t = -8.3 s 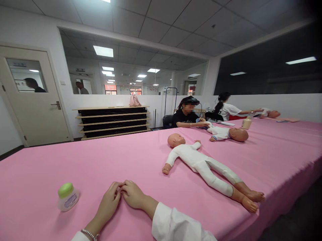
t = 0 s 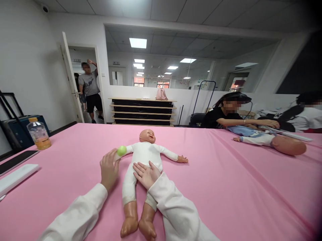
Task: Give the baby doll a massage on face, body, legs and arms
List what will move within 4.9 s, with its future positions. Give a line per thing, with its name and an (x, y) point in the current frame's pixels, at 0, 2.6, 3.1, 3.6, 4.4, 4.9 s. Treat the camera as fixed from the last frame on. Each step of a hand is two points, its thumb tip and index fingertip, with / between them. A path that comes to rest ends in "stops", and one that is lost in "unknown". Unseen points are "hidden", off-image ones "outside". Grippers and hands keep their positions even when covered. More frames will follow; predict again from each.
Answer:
left hand: (118, 158)/(117, 150) (148, 130)/(146, 126) (146, 132)/(143, 129) (148, 133)/(145, 129) (148, 133)/(145, 130) (144, 131)/(145, 130)
right hand: (148, 161)/(138, 162) (162, 132)/(163, 131) (150, 133)/(150, 130) (150, 133)/(151, 131) stops

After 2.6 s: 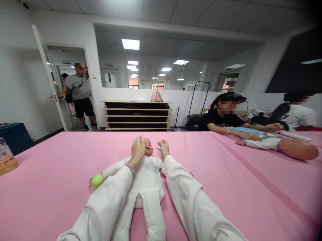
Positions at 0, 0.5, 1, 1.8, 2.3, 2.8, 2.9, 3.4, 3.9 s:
right hand: (160, 142)/(161, 139) (145, 143)/(146, 139) (146, 143)/(147, 140) (146, 143)/(148, 140) (149, 143)/(147, 140) (146, 143)/(148, 141) (146, 142)/(148, 141) (148, 144)/(148, 141) (149, 143)/(147, 141)

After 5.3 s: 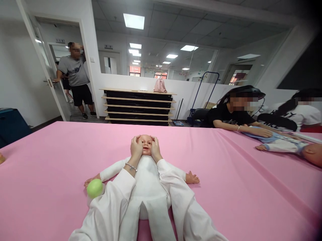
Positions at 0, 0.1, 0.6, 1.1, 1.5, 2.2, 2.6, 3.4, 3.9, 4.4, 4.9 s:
left hand: (140, 139)/(140, 136) (139, 140)/(140, 136) (141, 139)/(140, 137) (143, 141)/(139, 137) (138, 139)/(139, 136) (137, 140)/(140, 136) (143, 141)/(140, 136) (144, 141)/(140, 136) (136, 141)/(139, 136) (137, 142)/(133, 137) (147, 155)/(138, 141)
right hand: (152, 141)/(150, 138) (151, 141)/(150, 138) (150, 140)/(149, 137) (146, 142)/(149, 137) (150, 139)/(149, 137) (152, 141)/(149, 137) (147, 141)/(150, 137) (148, 141)/(150, 137) (152, 143)/(150, 138) (150, 143)/(150, 138) (146, 153)/(150, 143)

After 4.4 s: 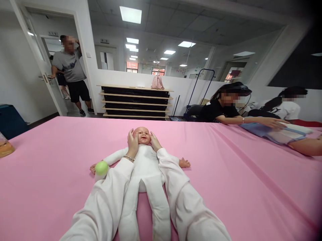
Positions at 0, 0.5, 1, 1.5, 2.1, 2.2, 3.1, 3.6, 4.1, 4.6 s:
left hand: (137, 133)/(133, 129) (146, 143)/(137, 132) (139, 139)/(138, 132) (142, 140)/(138, 131) (144, 141)/(136, 131) (141, 139)/(136, 131) (146, 143)/(134, 132) (143, 140)/(136, 132) stops
right hand: (148, 134)/(148, 130) (145, 142)/(148, 134) (148, 140)/(149, 134) (147, 141)/(149, 135) (147, 141)/(149, 135) (148, 140)/(150, 135) (146, 142)/(150, 135) (147, 140)/(150, 135) (148, 140)/(149, 135) (146, 141)/(150, 135)

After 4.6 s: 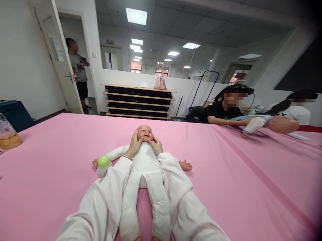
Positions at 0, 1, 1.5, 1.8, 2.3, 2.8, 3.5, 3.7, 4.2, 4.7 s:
small lotion bottle with green cap: (105, 167) (105, 167) (105, 167) (105, 167) (105, 167) (96, 165) (100, 164) (98, 169) (96, 176) (96, 176)
left hand: (144, 137)/(138, 130) (132, 146)/(136, 142) (125, 164)/(130, 158) (124, 166)/(129, 159) (105, 163)/(92, 154) (107, 162)/(93, 158) (108, 163)/(98, 159) (105, 165)/(92, 166) (137, 178)/(138, 160) (150, 179)/(150, 157)
right hand: (148, 139)/(151, 133) (159, 146)/(158, 144) unknown

